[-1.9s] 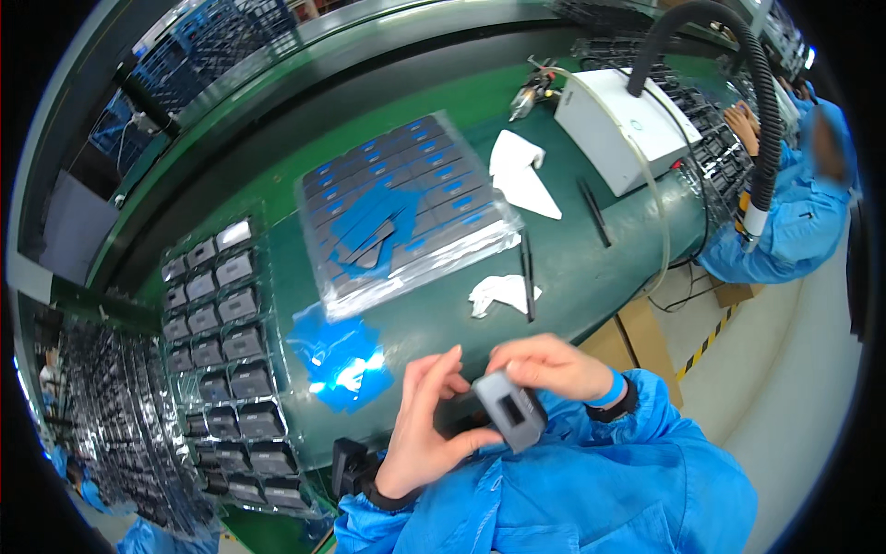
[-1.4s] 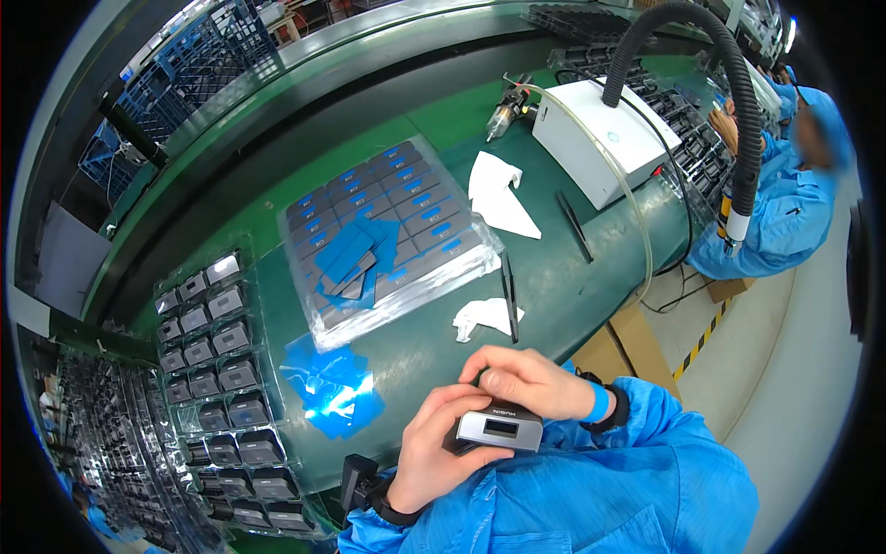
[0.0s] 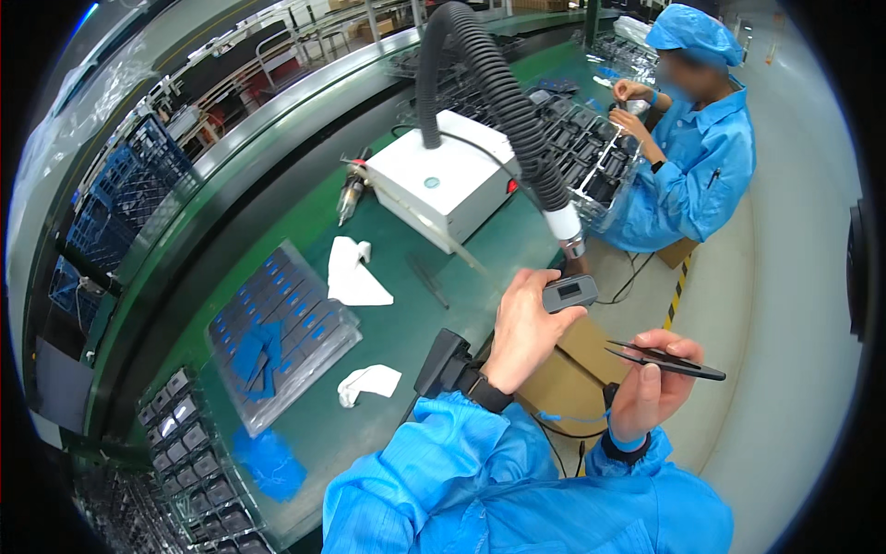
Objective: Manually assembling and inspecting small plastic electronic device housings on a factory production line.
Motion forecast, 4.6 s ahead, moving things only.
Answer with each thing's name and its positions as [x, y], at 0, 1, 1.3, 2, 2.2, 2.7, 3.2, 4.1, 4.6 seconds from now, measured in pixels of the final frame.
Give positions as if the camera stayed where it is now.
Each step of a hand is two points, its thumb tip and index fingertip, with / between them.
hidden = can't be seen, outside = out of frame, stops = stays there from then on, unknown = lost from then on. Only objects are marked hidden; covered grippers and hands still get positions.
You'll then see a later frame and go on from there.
dark gray plastic device housing: [569, 292] [422, 409] [335, 481] [334, 466] [339, 465] [351, 470] [345, 514] [328, 451] [317, 455]
black tweezers: [667, 361] [576, 360] [371, 439] [356, 426] [349, 420] stops
thin dark faceplate: hidden hidden hidden hidden hidden hidden hidden [255, 353] [227, 313]
blue protective film: hidden hidden hidden hidden hidden hidden hidden [252, 352] [227, 311]
left hand: [576, 313]/[552, 277] [448, 429]/[409, 388] [360, 490]/[318, 468] [357, 474]/[318, 455] [361, 476]/[321, 455] [375, 479]/[329, 459] [371, 514]/[329, 504] [348, 462]/[312, 442] [336, 480]/[290, 464]
right hand: [647, 369]/[670, 344] [579, 367]/[583, 337] [393, 436]/[367, 436] [394, 419]/[360, 420] [389, 413]/[355, 412] [388, 416]/[358, 409] [370, 421]/[340, 415] [269, 355]/[264, 346] [246, 304]/[237, 302]

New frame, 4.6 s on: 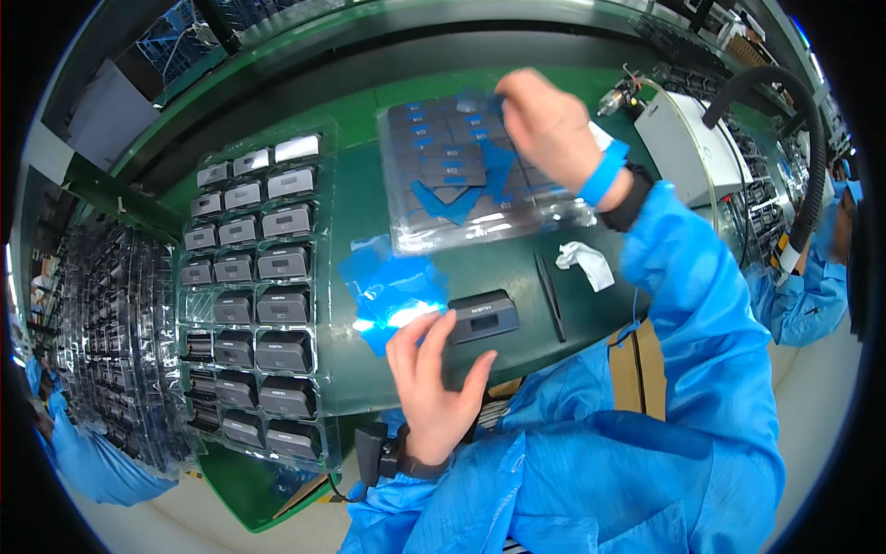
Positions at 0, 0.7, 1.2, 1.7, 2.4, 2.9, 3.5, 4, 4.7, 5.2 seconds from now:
thin dark faceplate: [480, 104] [525, 378] [529, 378] [549, 381] [630, 272] [594, 348] [531, 356] [582, 326] [597, 314] [592, 311]
blue protective film: [478, 102] [527, 381] [533, 375] [529, 389] [478, 268] [495, 262] stops
left hand: [482, 357]/[451, 316] [520, 392]/[519, 380] [525, 384]/[523, 378] [538, 401]/[533, 395] [469, 285]/[460, 272] [493, 292]/[469, 243] [522, 378]/[514, 338] [471, 350]/[459, 308] [482, 359]/[467, 314] [483, 359]/[470, 314]
right hand: [515, 112]/[508, 103] [551, 373]/[549, 347] [549, 386]/[543, 367] [566, 395]/[546, 368] [641, 281]/[609, 283] [602, 350]/[595, 330] [560, 362]/[559, 330] [595, 348]/[598, 316] [605, 338]/[611, 301] [603, 335]/[606, 299]

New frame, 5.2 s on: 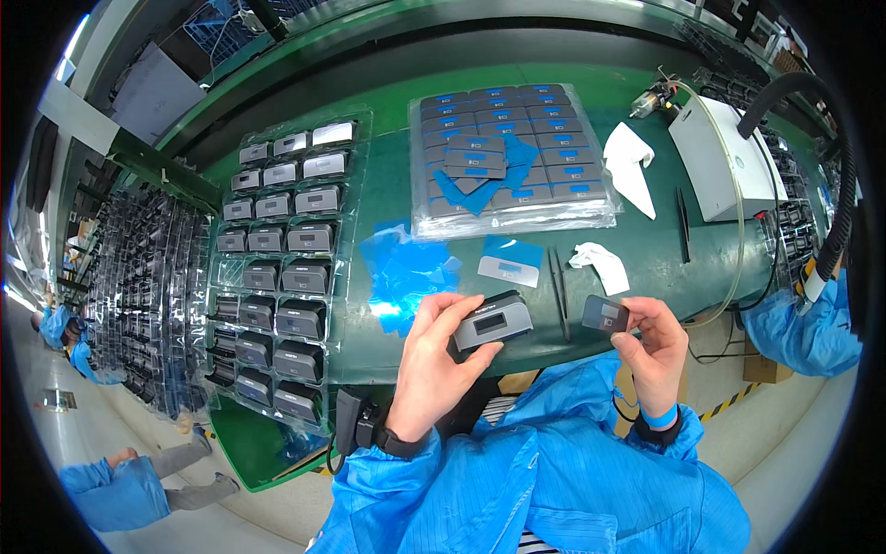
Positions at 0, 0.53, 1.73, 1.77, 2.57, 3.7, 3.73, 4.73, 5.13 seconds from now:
dark gray plastic device housing: [491, 321] [494, 322] [497, 336] [496, 336] [488, 337] [489, 328] [489, 328] [495, 337] [508, 338]
thin dark faceplate: [605, 314] [603, 312] [502, 345] [502, 346] [492, 343] [489, 334] [489, 334] [496, 341] [510, 344]
left hand: [488, 347]/[481, 301] [497, 351]/[484, 306] [503, 366]/[486, 317] [502, 366]/[484, 316] [498, 364]/[488, 316] [495, 349]/[483, 299] [496, 348]/[484, 299] [497, 358]/[491, 304] [510, 359]/[502, 305]
right hand: [612, 341]/[620, 305] [607, 338]/[617, 301] [539, 354]/[532, 328] [537, 355]/[529, 330] [526, 354]/[519, 328] [526, 346]/[523, 306] [526, 346]/[523, 306] [524, 328]/[514, 349] [531, 319]/[526, 344]

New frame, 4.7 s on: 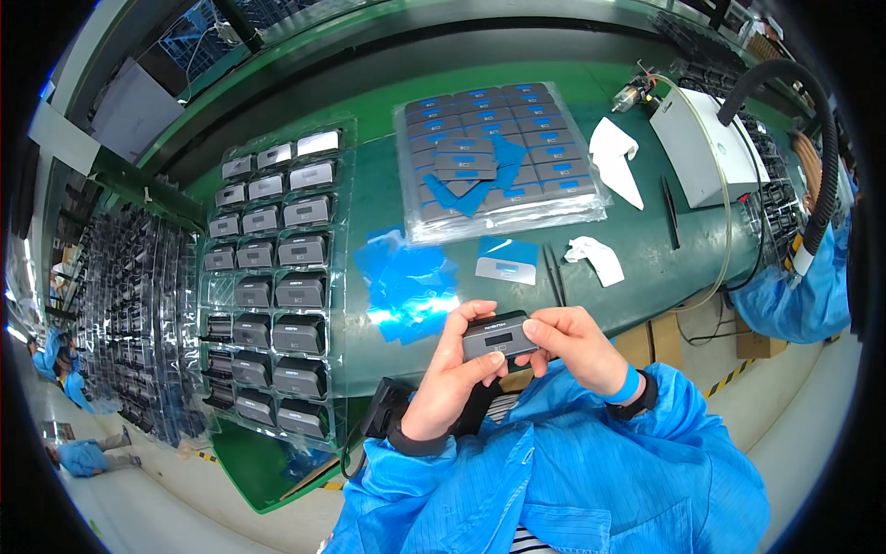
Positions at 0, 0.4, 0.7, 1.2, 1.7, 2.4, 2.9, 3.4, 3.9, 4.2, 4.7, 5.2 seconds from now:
dark gray plastic device housing: [498, 337] [512, 336] [522, 318] [513, 333] [502, 339] [511, 348] [509, 349] [501, 359] [465, 386] [349, 392] [225, 286] [217, 292]
thin dark faceplate: [500, 341] [515, 341] [522, 325] [515, 339] [503, 347] [512, 354] [511, 355] [503, 365] [476, 403] [354, 407] [223, 290] [216, 295]
left hand: [503, 357]/[491, 304] [516, 357]/[503, 304] [499, 342]/[492, 301] [482, 333]/[486, 307] [499, 359]/[486, 320] [496, 372]/[490, 332] [497, 379]/[490, 333] [486, 386]/[481, 343] [430, 424]/[413, 388] [315, 406]/[306, 398] [210, 282]/[210, 279] [189, 315]/[176, 297]
right hand: [527, 325]/[517, 347] [533, 315]/[529, 341] [520, 325]/[528, 323] [547, 317]/[515, 333] [532, 339]/[512, 343] [530, 363]/[513, 354] [517, 366]/[514, 351] [536, 350]/[505, 367] [487, 400]/[465, 395] [448, 401]/[433, 383] [515, 336]/[504, 332] [516, 315]/[517, 270]

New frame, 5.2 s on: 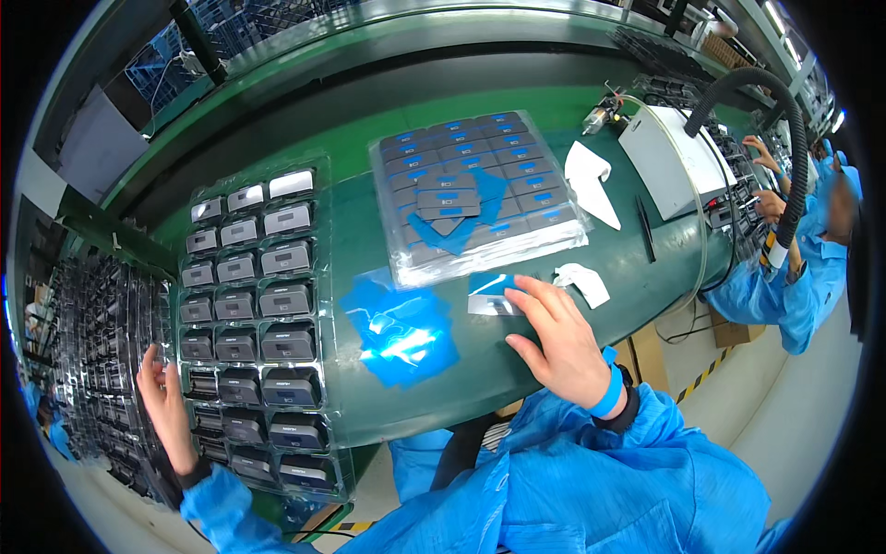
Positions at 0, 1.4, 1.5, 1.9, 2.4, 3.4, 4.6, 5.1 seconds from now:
thin dark faceplate: [493, 305] [546, 463] [544, 453] [551, 402] [547, 353] [682, 418] [751, 401] [526, 324]
blue protective film: [491, 285] [564, 418] [558, 410] [401, 310] hidden hidden hidden hidden
dark gray plastic device housing: hidden hidden hidden hidden hidden [648, 322] [704, 337] [537, 390]
left hand: [167, 370]/[152, 350] [550, 427]/[556, 424] [546, 416]/[550, 417] [436, 325]/[421, 326] [237, 417]/[223, 398] [637, 301]/[643, 315] [698, 305]/[704, 324] [493, 375]/[513, 357]
right hand: [510, 344]/[507, 300] [587, 435]/[582, 445] [584, 427]/[578, 430] [579, 395]/[594, 388] [577, 351]/[580, 345] [691, 403]/[701, 396] [749, 385]/[745, 381] [563, 330]/[557, 322]

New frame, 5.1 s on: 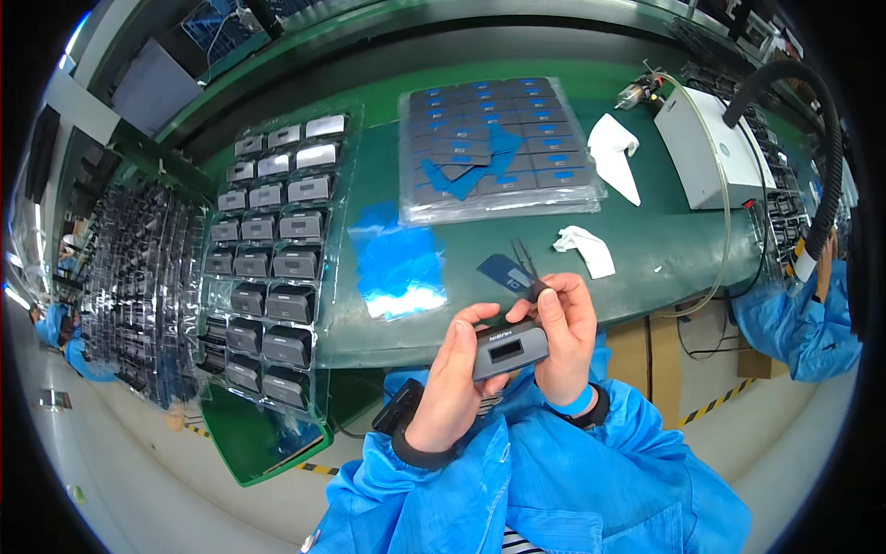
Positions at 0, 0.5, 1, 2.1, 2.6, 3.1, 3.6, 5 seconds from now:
black tweezers: [527, 263] [527, 263] [527, 263] [527, 263] [527, 263] [527, 263] [530, 275] [653, 285]
thin dark faceplate: [509, 277] [483, 281] [478, 283] [415, 356] [411, 356] [414, 356] [410, 346] [496, 366]
dark gray plastic device housing: [509, 349] [478, 345] [477, 341] [445, 303] [444, 305] [447, 306] [457, 309] [572, 365]
small crumpled white cloth: [587, 249] [587, 249] [587, 249] [587, 249] [587, 249] [587, 249] [587, 249] [598, 310]
left hand: [466, 322]/[495, 311] [492, 370]/[471, 314] [491, 367]/[473, 312] [466, 324]/[417, 288] [458, 329]/[415, 292] [456, 329]/[416, 290] [466, 336]/[428, 285] [559, 392]/[568, 319]
right hand: [547, 291]/[544, 283] [515, 296]/[518, 289] [510, 297]/[514, 291] [459, 363]/[458, 354] [445, 364]/[451, 347] [458, 358]/[471, 344] [549, 311]/[531, 294] [636, 302]/[655, 282]

